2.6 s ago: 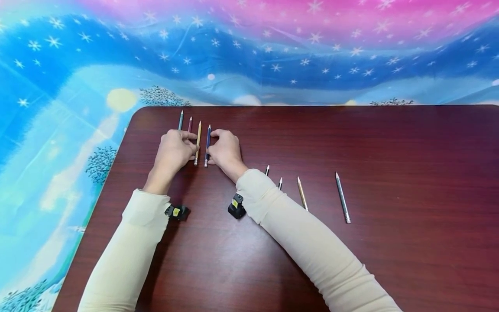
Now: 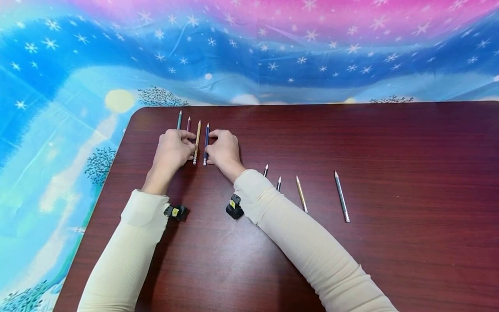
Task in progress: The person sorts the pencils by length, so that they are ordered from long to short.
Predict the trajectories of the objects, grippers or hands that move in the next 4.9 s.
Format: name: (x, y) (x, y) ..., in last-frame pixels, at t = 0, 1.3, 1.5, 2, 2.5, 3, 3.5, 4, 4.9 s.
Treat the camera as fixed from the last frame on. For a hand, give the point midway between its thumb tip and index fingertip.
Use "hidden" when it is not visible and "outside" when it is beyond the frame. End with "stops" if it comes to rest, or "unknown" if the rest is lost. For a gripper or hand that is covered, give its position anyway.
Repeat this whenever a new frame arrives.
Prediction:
left hand: (198, 141) (197, 141) (195, 141) (195, 141) (200, 142) (209, 150) (219, 158) (232, 168) (260, 186)
right hand: (209, 140) (208, 140) (208, 140) (208, 141) (212, 142) (229, 144) (253, 151) (282, 161) (335, 179)

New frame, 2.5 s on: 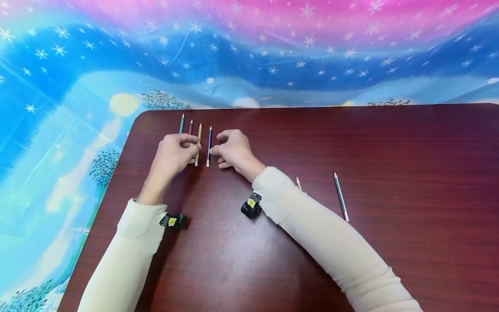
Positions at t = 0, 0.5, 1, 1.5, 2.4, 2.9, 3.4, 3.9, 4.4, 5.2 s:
black pencil: (267, 171) (267, 171) (267, 171) (267, 171) (267, 171) (267, 171) (262, 190) (261, 188) stops
left hand: (202, 144) (211, 151) (220, 160) (233, 169) (261, 186) stops
right hand: (214, 144) (230, 146) (254, 152) (282, 161) (334, 180) (340, 186) (338, 190) stops

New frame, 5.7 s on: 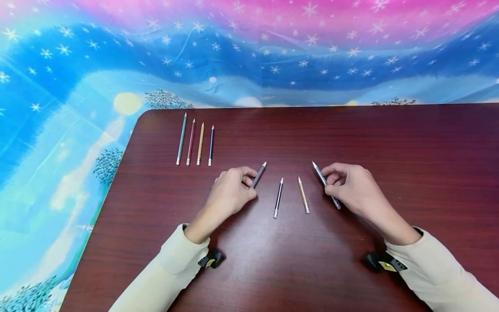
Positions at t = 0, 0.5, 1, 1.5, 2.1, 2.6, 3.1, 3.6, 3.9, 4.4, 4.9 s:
black pencil: (255, 182) (245, 173) (230, 159) (222, 148) stops
gray-blue pencil: (326, 185) (303, 174) (281, 165) (279, 166) (278, 166) (280, 166) (276, 165) (268, 163) (265, 162) (261, 159) (258, 158)
left hand: (258, 184) (247, 174) (232, 158) (224, 146) stops
right hand: (327, 182) (304, 172) (283, 161) (281, 161) (280, 162) (281, 161) (278, 161) (269, 159) (267, 158) (262, 155) (258, 153)

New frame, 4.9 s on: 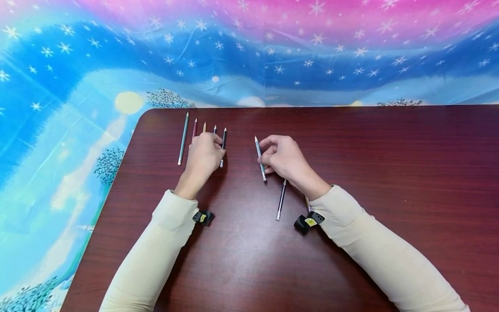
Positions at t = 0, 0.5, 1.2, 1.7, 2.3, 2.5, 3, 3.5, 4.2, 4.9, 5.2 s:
gray-blue pencil: (260, 159) (259, 157) (246, 152) (236, 148) stops
right hand: (261, 154) (259, 152) (246, 148) (239, 144) stops

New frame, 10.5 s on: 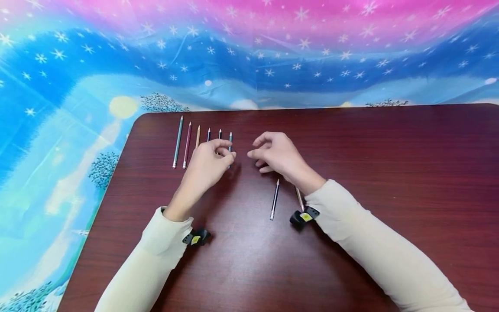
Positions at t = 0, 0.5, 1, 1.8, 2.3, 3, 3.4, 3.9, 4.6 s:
left hand: (236, 149) (249, 173) (265, 188) (275, 194) (278, 195) (277, 196) stops
right hand: (252, 151) (282, 164) (305, 179) (302, 190) (298, 193) (302, 193) stops

